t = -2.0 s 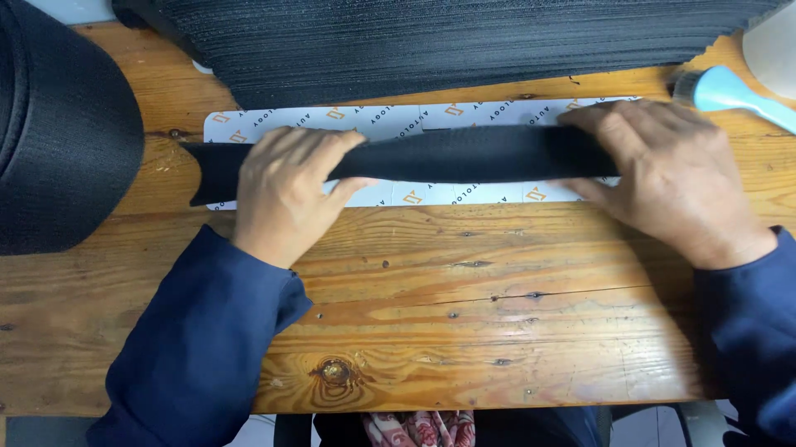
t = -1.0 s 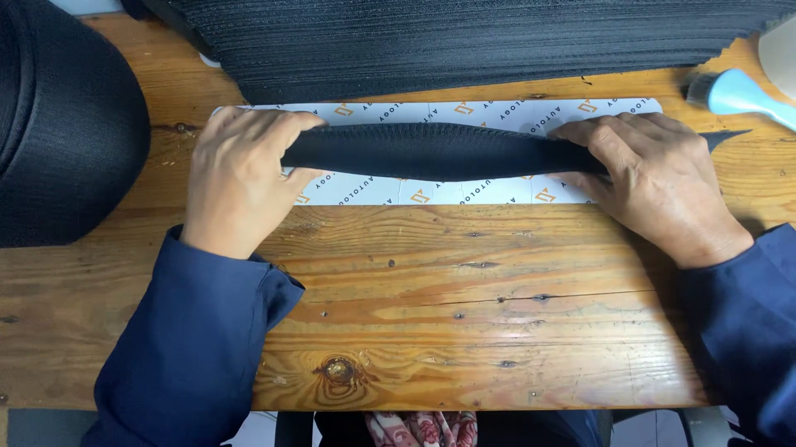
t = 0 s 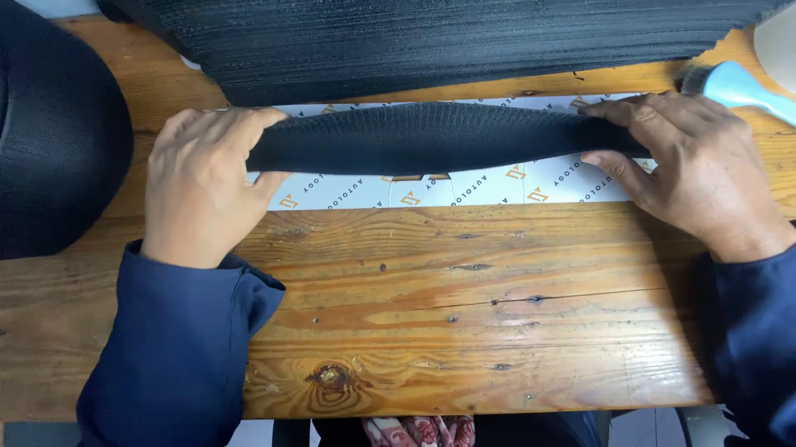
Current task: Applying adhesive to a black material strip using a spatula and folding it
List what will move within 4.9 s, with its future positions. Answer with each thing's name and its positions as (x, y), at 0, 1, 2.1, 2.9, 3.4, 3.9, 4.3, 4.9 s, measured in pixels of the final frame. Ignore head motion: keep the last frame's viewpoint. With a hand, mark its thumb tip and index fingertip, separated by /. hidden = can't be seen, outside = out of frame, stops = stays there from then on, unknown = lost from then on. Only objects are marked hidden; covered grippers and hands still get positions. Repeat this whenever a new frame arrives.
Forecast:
black material strip: (448, 138) (404, 195) (429, 257) (412, 196) (408, 184) (412, 173) (404, 171) (384, 158)
light blue brush: (741, 89) (741, 89) (589, 79) (745, 107) outside (642, 278) (582, 200) (737, 97)
white Autology printed card: (424, 156) (433, 150) (435, 207) (404, 164) (397, 149) (398, 141) stops
left hand: (282, 160)/(278, 121) (357, 207)/(350, 168) (386, 257)/(400, 217) (348, 226)/(363, 165) (343, 217)/(353, 154) (348, 214)/(350, 145) (352, 200)/(349, 148) (321, 199)/(332, 126)
right hand: (586, 154)/(597, 105) (739, 100)/(747, 68) (601, 81)/(591, 60) (741, 100)/(745, 82) (753, 113)/(748, 141) (623, 277)/(580, 225) (627, 208)/(598, 163) (663, 163)/(698, 58)

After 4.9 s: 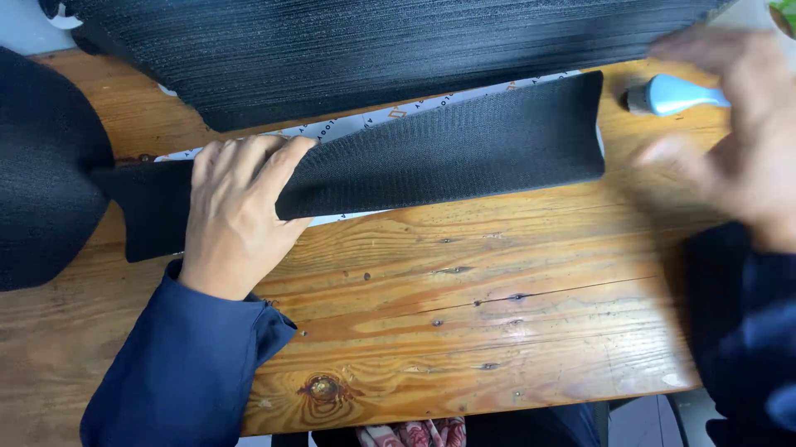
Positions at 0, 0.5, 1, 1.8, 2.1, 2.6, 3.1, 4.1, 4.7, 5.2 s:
black material strip: (363, 170) (379, 176) (371, 152) (398, 151) (410, 157) (414, 158) (417, 152) stops
left hand: (304, 214)/(309, 143) (312, 212)/(320, 147) (321, 202)/(319, 127) (319, 194)/(311, 154) (326, 195)/(316, 148) (284, 202)/(254, 156) (278, 201)/(260, 151) (291, 192)/(274, 167) (288, 190)/(269, 169) (267, 207)/(272, 126)
right hand: (627, 159)/(650, 59) (527, 205)/(548, 88) (527, 165)/(525, 110) (551, 161)/(557, 129) (562, 154)/(551, 130) (569, 142)/(571, 100) (565, 154)/(579, 101) (574, 149)/(592, 118) (577, 143)/(600, 115) (582, 144)/(588, 96)

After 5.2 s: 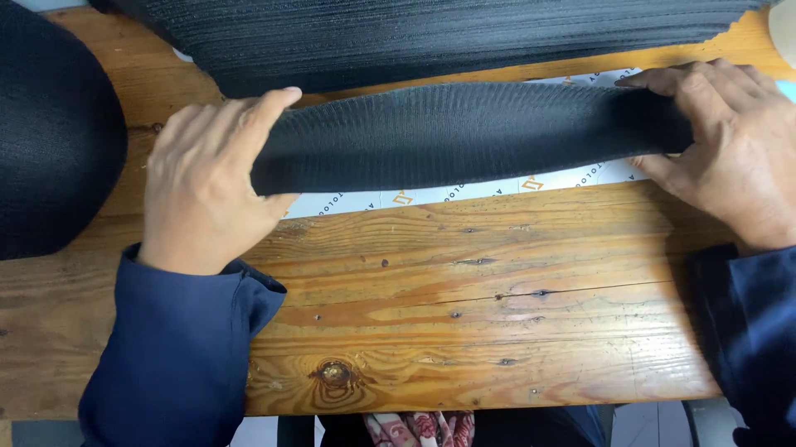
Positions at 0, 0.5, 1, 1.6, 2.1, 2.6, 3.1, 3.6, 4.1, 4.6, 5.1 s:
black material strip: (450, 134) (416, 135) (409, 135) (412, 132) (411, 132) (415, 131) (424, 144) (434, 151) (444, 157) (458, 160) (470, 151)
left hand: (283, 184)/(294, 97) (316, 162)/(297, 113) (307, 162)/(285, 119) (314, 151)/(302, 114) (324, 158)/(306, 136) (324, 164)/(305, 140) (329, 172)/(310, 133) (350, 179)/(332, 141) (353, 177)/(337, 146) (360, 178)/(354, 147) (343, 180)/(342, 133)
right hand: (620, 134)/(633, 81) (597, 168)/(624, 54) (611, 136)/(635, 97) (618, 134)/(624, 88) (623, 121)/(630, 106) (626, 117)/(635, 98) (611, 143)/(631, 68) (607, 127)/(627, 96) (590, 151)/(599, 93) (597, 157)/(592, 112) (592, 136)/(594, 111)

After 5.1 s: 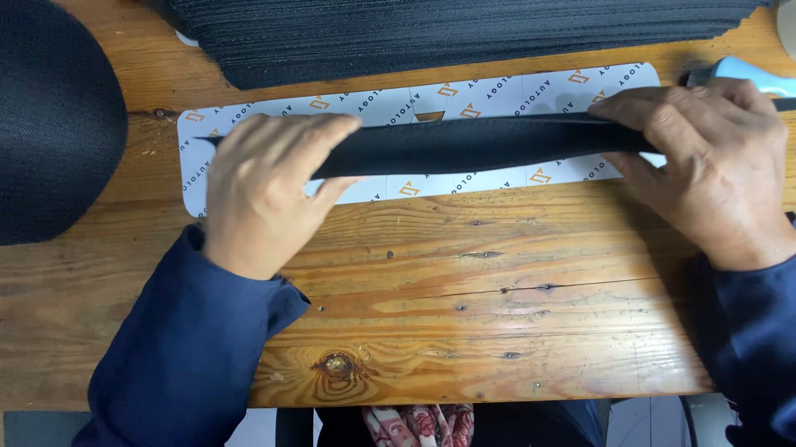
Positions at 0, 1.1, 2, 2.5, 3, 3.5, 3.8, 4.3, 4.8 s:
black material strip: (479, 144) (464, 130) (470, 136) (468, 138) (460, 118) (453, 123) stops
left hand: (350, 172)/(352, 123) (317, 152)/(305, 109) (318, 174)/(331, 102) (310, 156)/(326, 104) (332, 138)/(318, 111) (335, 148)/(309, 122) (326, 148)/(302, 121) (325, 153)/(301, 121) (313, 146)/(289, 125)
right hand: (600, 131)/(603, 106) (608, 133)/(625, 86) (579, 169)/(604, 100) (588, 157)/(607, 94) (617, 138)/(645, 88) (613, 132)/(652, 94) (608, 142)/(644, 80) (618, 137)/(652, 80) (632, 133)/(657, 82)

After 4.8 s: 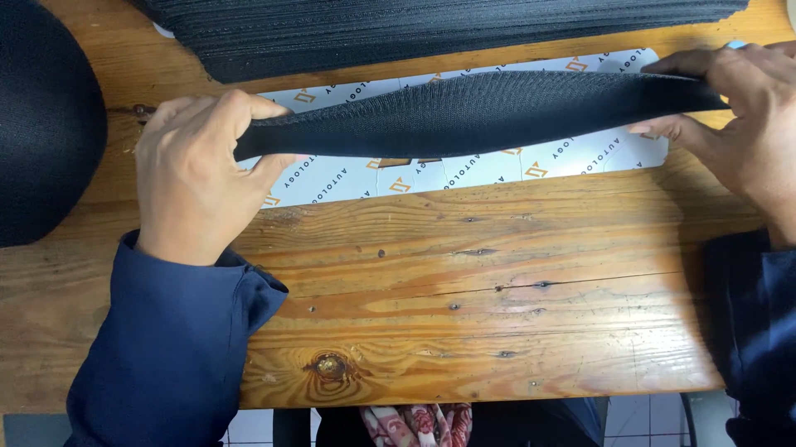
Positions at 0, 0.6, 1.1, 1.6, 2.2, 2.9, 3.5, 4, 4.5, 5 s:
black material strip: (445, 117) (462, 96) (466, 102) (454, 112) (432, 126) stops
left hand: (298, 142)/(271, 121) (297, 147)/(275, 65) (329, 190)/(293, 67) (245, 141)/(179, 31) (206, 118)/(186, 68) (283, 238)/(264, 85) (285, 216)/(273, 87) (277, 188)/(247, 76) (276, 152)/(256, 122) (277, 139)/(255, 131)
right hand: (630, 123)/(657, 69) (648, 136)/(691, 33) (673, 140)/(712, 11) (651, 165)/(692, 15) (722, 74)/(734, 23) (626, 190)/(629, 61) (613, 184)/(624, 54) (618, 148)/(661, 39) (624, 128)/(634, 84) (626, 120)/(641, 86)

